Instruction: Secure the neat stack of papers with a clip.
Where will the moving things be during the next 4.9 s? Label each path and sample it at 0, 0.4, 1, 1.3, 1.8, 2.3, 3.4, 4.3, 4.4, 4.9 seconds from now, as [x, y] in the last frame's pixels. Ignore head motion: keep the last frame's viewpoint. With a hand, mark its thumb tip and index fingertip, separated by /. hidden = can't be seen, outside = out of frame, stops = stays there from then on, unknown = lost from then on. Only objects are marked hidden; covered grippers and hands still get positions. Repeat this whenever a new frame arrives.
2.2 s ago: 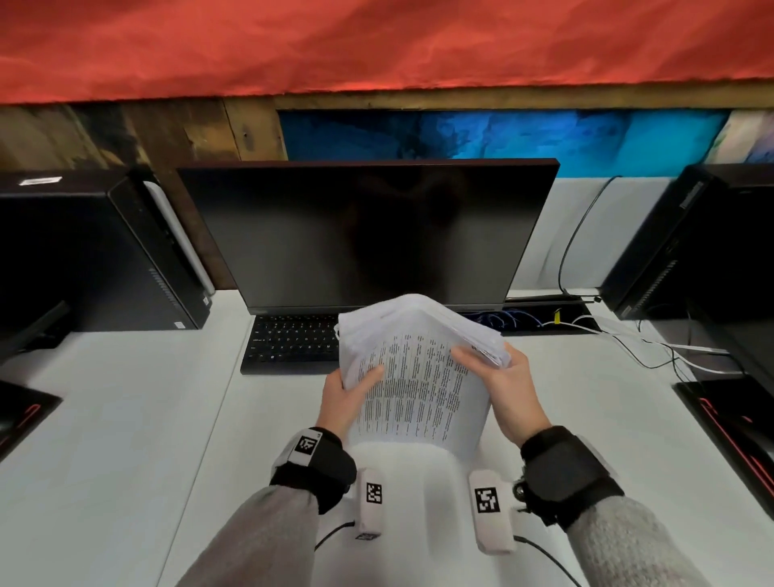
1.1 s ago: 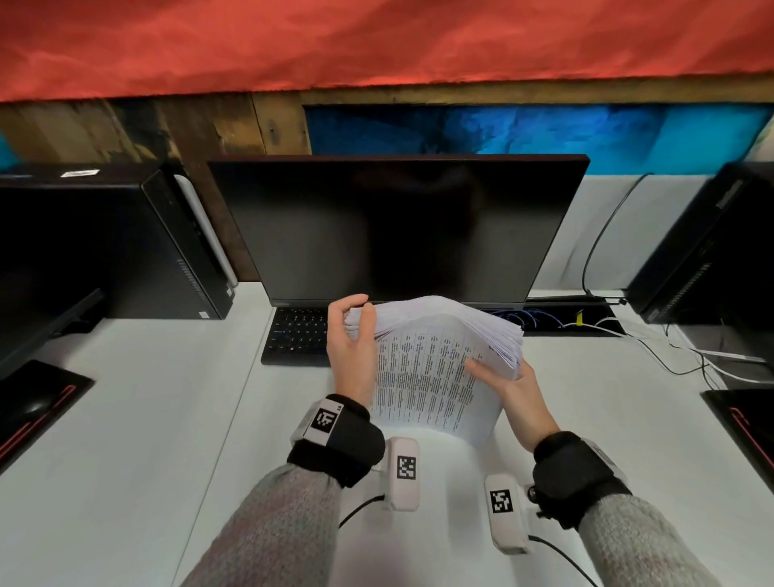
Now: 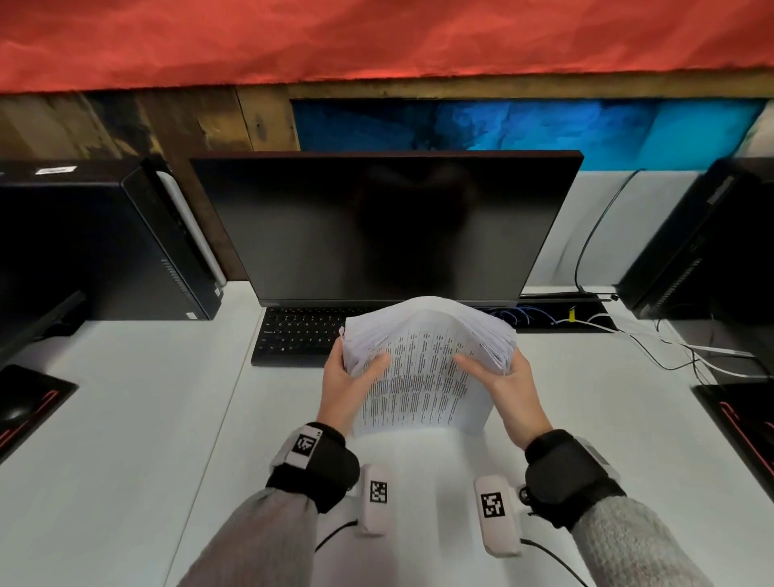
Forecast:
stack of printed papers: [423, 367] [420, 370] [415, 383] [441, 372] [426, 389] [427, 388] [424, 397] stops
left hand: [390, 355]/[369, 333] [391, 363]/[384, 346] [403, 364]/[399, 345] [370, 380]/[363, 363] [366, 384]/[363, 372] [371, 392]/[365, 381] [365, 344]/[362, 351] [464, 382]/[456, 339] [465, 378]/[459, 335] [458, 378]/[436, 374]
right hand: [458, 360]/[467, 328] [460, 325]/[452, 281] [426, 349]/[410, 323] [478, 341]/[473, 331] [486, 398]/[478, 387] [483, 394]/[479, 376] [499, 375]/[488, 339] [498, 367]/[491, 354] [500, 376]/[507, 338] [502, 410]/[527, 408]

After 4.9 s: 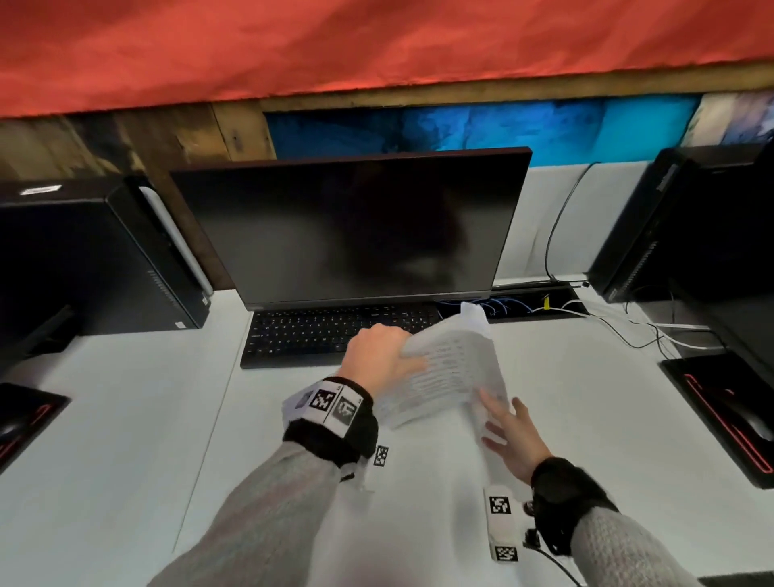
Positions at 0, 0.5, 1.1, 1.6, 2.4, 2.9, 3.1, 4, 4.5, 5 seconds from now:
stack of printed papers: [405, 379] [401, 406] [412, 381] [422, 448] [425, 453] [421, 451] [421, 451] [421, 451] [417, 448] [416, 441]
black binder clip: hidden hidden hidden [457, 345] [456, 347] [435, 336] [397, 374] [400, 380] [393, 345] [373, 354]
left hand: [431, 361]/[411, 359] [369, 361]/[355, 356] [385, 392]/[375, 373] [408, 435]/[365, 438] [375, 384]/[372, 392] [375, 384]/[362, 394] [375, 382]/[362, 390] [378, 366]/[367, 380] [377, 368]/[364, 387] [375, 367]/[369, 381]
right hand: [476, 390]/[503, 389] [442, 392]/[430, 382] [434, 405]/[434, 375] [446, 439]/[447, 431] [459, 329]/[467, 332] [442, 316]/[443, 330] [398, 357]/[401, 370] [393, 366]/[394, 370] [399, 328]/[401, 340] [375, 335]/[379, 343]

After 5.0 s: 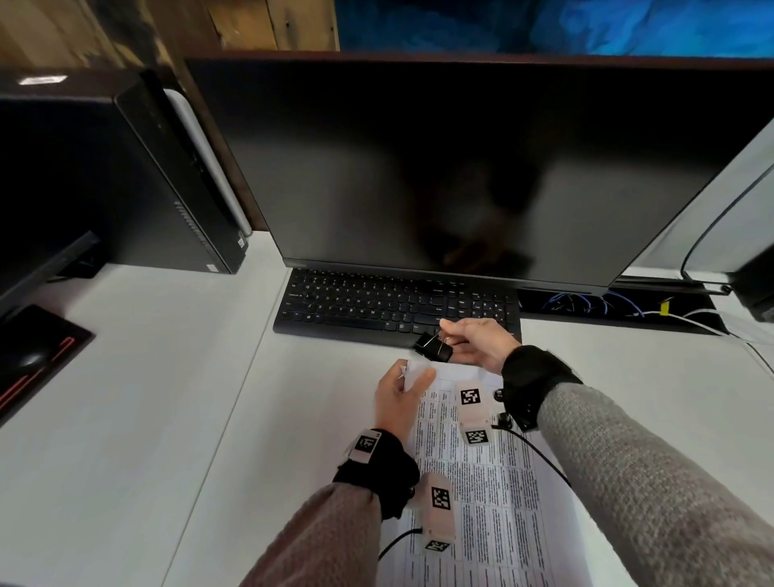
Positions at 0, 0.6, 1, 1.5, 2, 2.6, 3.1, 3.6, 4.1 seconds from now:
stack of printed papers: [478, 474] [479, 473] [476, 475] [478, 474] [468, 475] [490, 490] [454, 475] [543, 496] [615, 422]
black binder clip: [433, 347] [434, 354] [439, 360] [436, 367] [429, 370] [426, 373] [423, 374] [504, 390] [567, 333]
left hand: [436, 368]/[424, 379] [431, 372]/[424, 378] [427, 370]/[412, 385] [412, 371]/[405, 384] [412, 370]/[401, 385] [430, 371]/[424, 380] [403, 395]/[372, 382] [502, 472]/[455, 443] [567, 395]/[534, 384]
right hand: [438, 321]/[441, 332] [439, 324]/[439, 334] [438, 331]/[438, 337] [429, 338]/[430, 344] [428, 395]/[426, 380] [425, 332]/[430, 365] [492, 410]/[506, 375] [609, 499]/[634, 500] [675, 417]/[684, 430]

